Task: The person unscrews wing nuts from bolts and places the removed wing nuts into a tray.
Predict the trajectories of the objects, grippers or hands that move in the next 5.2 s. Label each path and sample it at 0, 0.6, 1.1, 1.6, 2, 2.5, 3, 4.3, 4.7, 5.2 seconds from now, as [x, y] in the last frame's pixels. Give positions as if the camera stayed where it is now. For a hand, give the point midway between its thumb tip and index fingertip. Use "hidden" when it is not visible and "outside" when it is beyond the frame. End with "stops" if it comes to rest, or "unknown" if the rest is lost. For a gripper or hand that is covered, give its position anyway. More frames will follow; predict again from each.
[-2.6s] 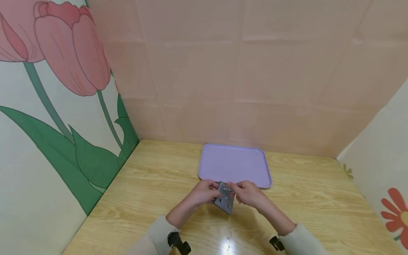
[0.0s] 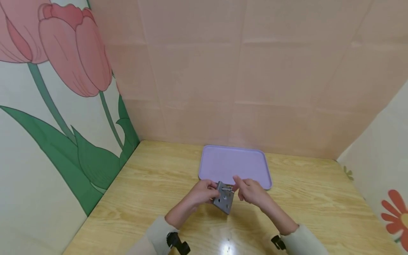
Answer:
right hand: [240, 185] [239, 192] [236, 191] [240, 187] [237, 191] [235, 192] [238, 183] [235, 191] [238, 185] [236, 191]

